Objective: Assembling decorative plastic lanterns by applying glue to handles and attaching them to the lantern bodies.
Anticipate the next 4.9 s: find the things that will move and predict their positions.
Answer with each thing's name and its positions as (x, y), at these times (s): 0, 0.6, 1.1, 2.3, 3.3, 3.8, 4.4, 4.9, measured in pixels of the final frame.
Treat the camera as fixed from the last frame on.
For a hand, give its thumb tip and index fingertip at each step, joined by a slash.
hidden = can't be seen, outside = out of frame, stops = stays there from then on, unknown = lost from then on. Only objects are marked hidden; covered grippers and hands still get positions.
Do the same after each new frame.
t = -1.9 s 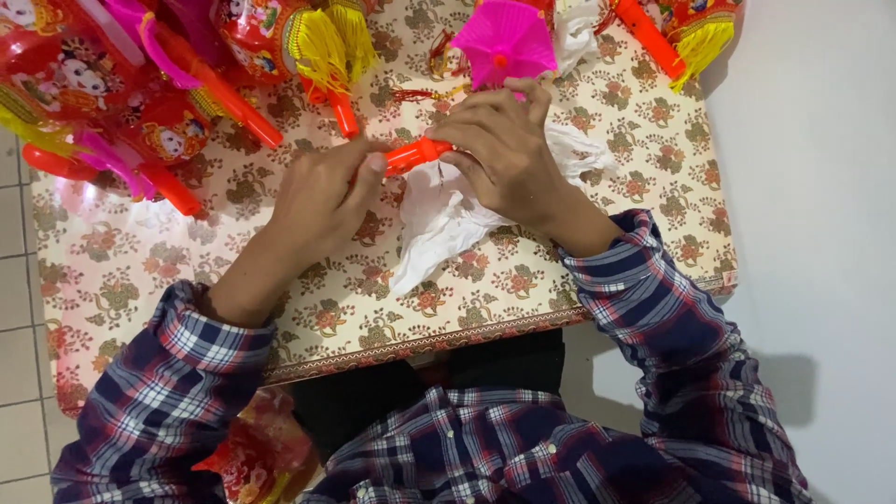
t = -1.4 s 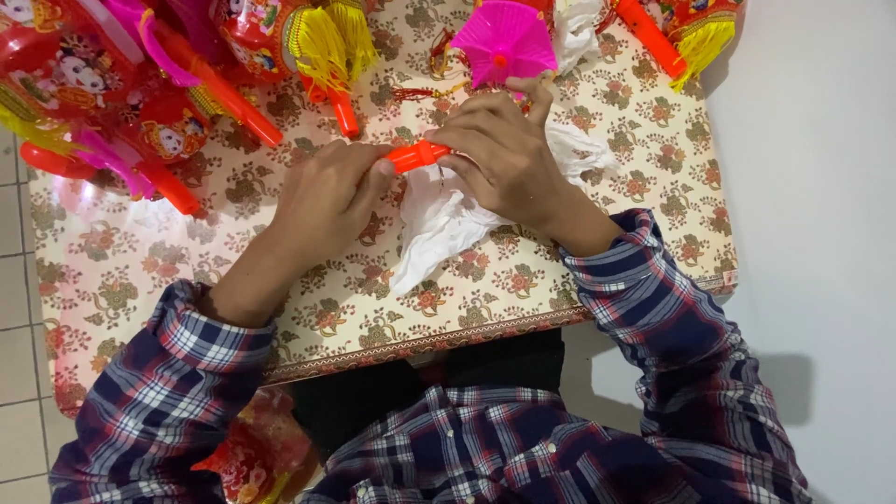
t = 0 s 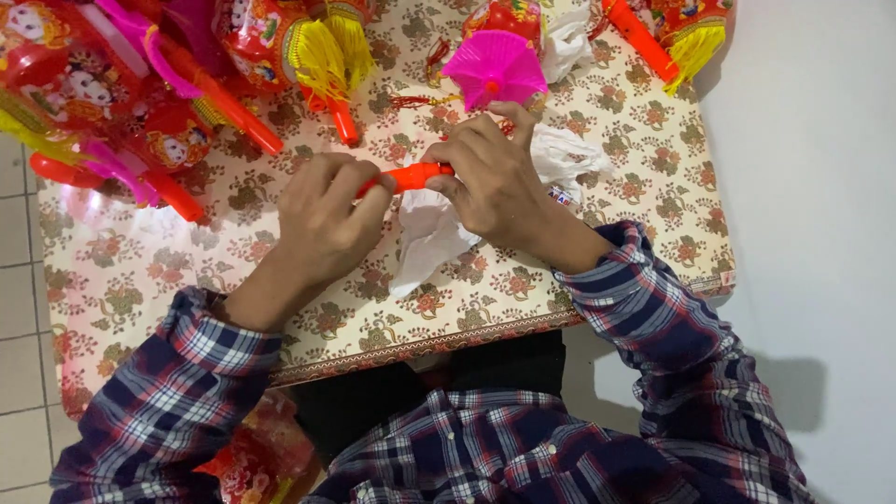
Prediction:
red lantern with pink top and yellow tassel: (500, 42) (478, 65) (433, 122) (390, 121) (431, 179) (433, 193) (430, 170) (405, 173)
orange-red lantern handle: (403, 179) (330, 130) (316, 142) (269, 127) (350, 157) (375, 192) (360, 161) (331, 128)
white cloth: (441, 228) (441, 228) (441, 228) (499, 59) (442, 126) (453, 139) (528, 109) (429, 121)
left hand: (389, 179)/(373, 197) (337, 142)/(322, 111) (389, 199)/(330, 99) (338, 152)/(296, 111) (416, 236)/(375, 132) (424, 247)/(399, 165) (404, 228)/(382, 129) (403, 205)/(358, 143)
right hand: (421, 182)/(429, 157) (522, 91)/(488, 22) (420, 168)/(442, 77) (561, 49)/(536, 33) (449, 135)/(433, 120) (430, 164)/(418, 129) (495, 152)/(524, 90) (435, 183)/(421, 129)

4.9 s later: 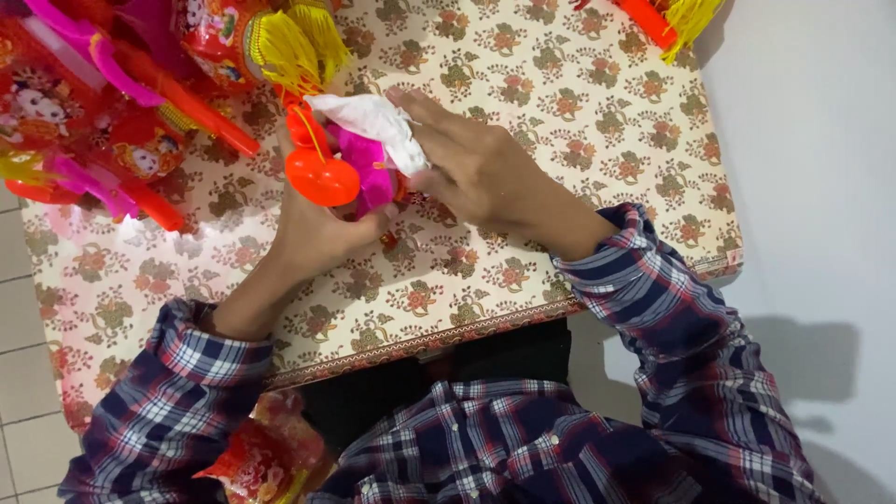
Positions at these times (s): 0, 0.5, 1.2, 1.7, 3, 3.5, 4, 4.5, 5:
red lantern with pink top and yellow tassel: (385, 171) (382, 164) (379, 156) (375, 154) (369, 118) (364, 133) (400, 174) (414, 189) (332, 115)
orange-red lantern handle: (304, 129) (307, 127) (283, 113) (274, 106) (293, 177) (228, 177) (354, 198) (378, 218) (167, 169)
white cloth: (378, 126) (400, 132) (415, 160) (423, 182) (394, 202) (439, 214) (454, 181) (453, 161) (417, 197)
left hand: (387, 203)/(334, 142) (394, 201)/(335, 129) (376, 187)/(341, 134) (350, 175)/(328, 130) (322, 188)/(318, 146) (359, 222)/(336, 192) (427, 226)/(402, 249) (422, 255)/(428, 268) (319, 190)/(209, 72)
right hand: (412, 182)/(399, 122) (416, 161)/(406, 129) (426, 161)/(398, 112) (432, 177)/(383, 114) (401, 220)/(426, 206) (399, 215)/(394, 193) (423, 93)/(434, 47) (434, 160)/(419, 109) (404, 183)/(390, 119)

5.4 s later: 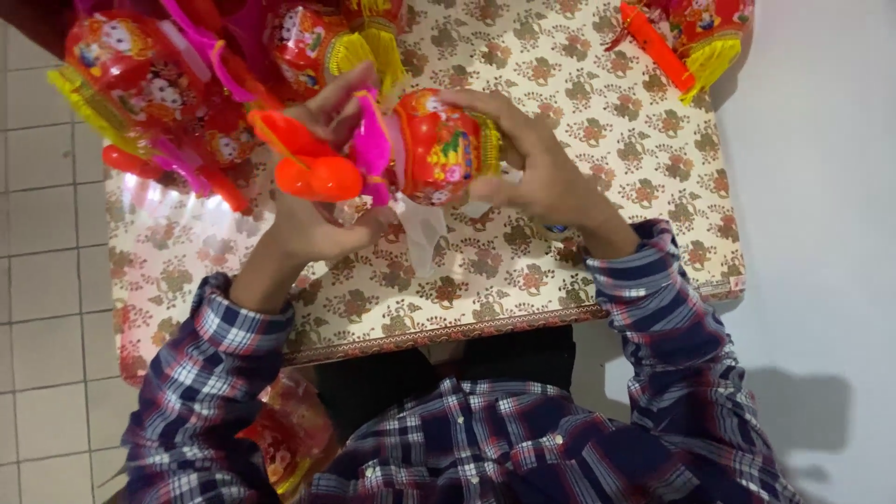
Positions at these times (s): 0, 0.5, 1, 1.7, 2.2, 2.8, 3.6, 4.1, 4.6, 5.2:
red lantern with pink top and yellow tassel: (431, 146) (591, 29) (655, 29) (641, 30) stops
orange-red lantern handle: (294, 137) outside (589, 44) (570, 38) stops
red lantern with pink top and yellow tassel: hidden outside outside outside outside outside outside outside (495, 44) (503, 33)
orange-red lantern handle: hidden hidden hidden hidden hidden hidden hidden (302, 70) (414, 156) (427, 169)
left hand: (384, 213)/(347, 83) (465, 33)/(470, 7) (623, 37)/outside (578, 54)/(581, 52) (412, 106)/(425, 73) (312, 73)/(311, 44) (378, 70)/(218, 31) (340, 59)/(301, 46) (425, 160)/(427, 112) (431, 182)/(435, 151)
right hand: (468, 193)/(447, 101) (607, 74)/(643, 36) (637, 53)/(696, 31) (628, 48)/(684, 41) (541, 126)/(542, 127) (328, 1)/outside outside outside (523, 36)/(540, 36) (441, 178)/(449, 151)

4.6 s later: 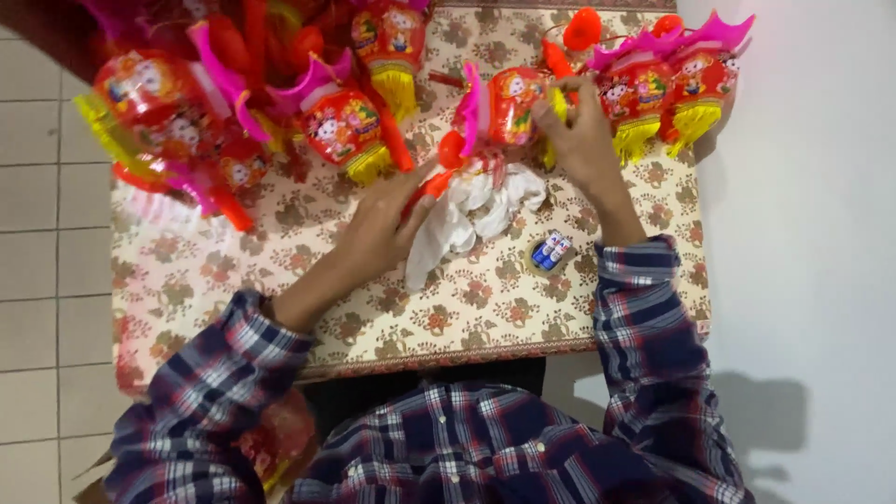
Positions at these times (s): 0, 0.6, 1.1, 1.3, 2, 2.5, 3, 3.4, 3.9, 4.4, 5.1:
orange-red lantern handle: (424, 195) (436, 207) (432, 215) (435, 208) (434, 204) (436, 206) (438, 208) (436, 213) (415, 199) (410, 195) (434, 217)
left hand: (434, 199)/(440, 155) (438, 218)/(444, 192) (439, 235)/(431, 195) (440, 213)/(430, 195) (438, 209)/(429, 191) (442, 215)/(431, 196) (442, 218)/(426, 205) (434, 217)/(426, 221) (436, 217)/(415, 190) (429, 204)/(413, 187) (453, 235)/(441, 207)
right hand: (534, 98)/(548, 91) (449, 218)/(456, 191) (449, 226)/(460, 199) (453, 216)/(465, 190) (452, 211)/(459, 184) (452, 211)/(459, 186) (452, 210)/(456, 189) (461, 199)/(465, 191) (466, 190)/(460, 167) (462, 261)/(468, 222) (551, 246)/(555, 235)

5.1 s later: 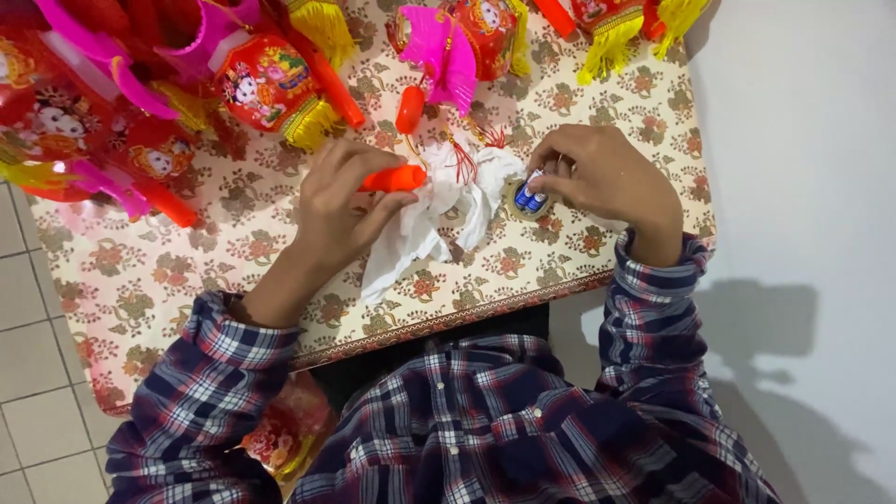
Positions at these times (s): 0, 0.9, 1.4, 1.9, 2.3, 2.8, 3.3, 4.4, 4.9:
orange-red lantern handle: (392, 179) (385, 174) (392, 179) (387, 181) (362, 161) (379, 184) (377, 173) (384, 177) (384, 177)
blue and white batteries: (533, 192) (426, 162) (440, 163) (411, 173) (383, 150) (406, 174) (399, 164) hidden hidden
left hand: (416, 197)/(398, 165) (404, 180)/(397, 152) (409, 188)/(403, 160) (405, 191)/(402, 166) (376, 168)/(373, 141) (415, 210)/(397, 159) (389, 178)/(394, 150) (395, 196)/(385, 152) (379, 184)/(387, 172)
right hand: (532, 188)/(535, 175) (438, 170)/(441, 151) (445, 169)/(447, 154) (418, 195)/(416, 186) (403, 195)/(406, 170) (418, 167)/(408, 143) (421, 169)/(415, 140) (416, 180)/(411, 155) (417, 177)/(410, 151)

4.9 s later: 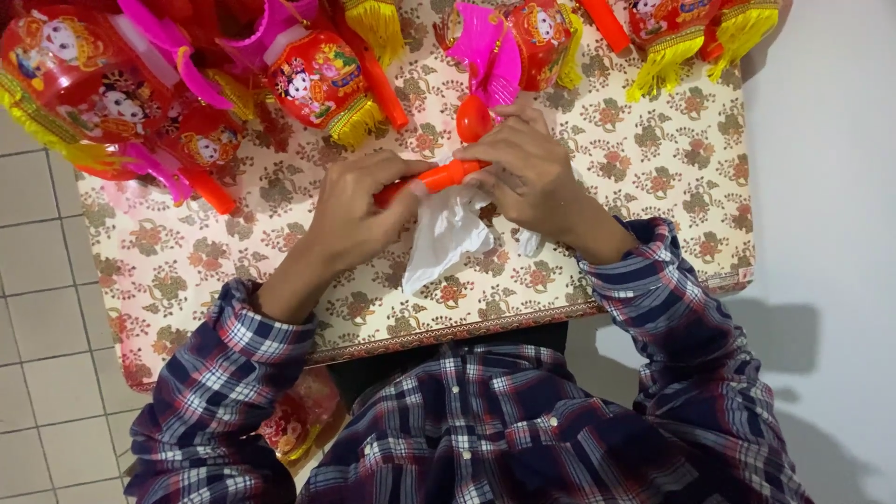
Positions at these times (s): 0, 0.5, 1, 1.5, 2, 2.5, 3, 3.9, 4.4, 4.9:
red lantern with pink top and yellow tassel: (529, 43) (529, 43) (529, 43) (529, 43) (529, 43) (529, 43) (532, 48) (526, 88) (522, 81) (530, 39)
orange-red lantern handle: (427, 181) (440, 171) (443, 173) (441, 174) (433, 176) (446, 179) (408, 138) (375, 130) (378, 132) (418, 171)
left hand: (422, 187)/(429, 175) (421, 167)/(423, 185) (423, 172)/(427, 176) (431, 175)/(427, 183) (438, 188)/(430, 171) (430, 172)/(415, 184) (414, 162)/(407, 111) (362, 147)/(367, 98) (372, 157)/(370, 98) (434, 181)/(420, 160)
right hand: (461, 184)/(456, 157) (461, 174)/(460, 156) (461, 178)/(460, 158) (456, 183)/(457, 159) (457, 178)/(459, 158) (458, 181)/(464, 162) (537, 93)/(539, 3) (511, 122)/(542, 39) (493, 122)/(543, 31) (553, 79)/(539, 10)

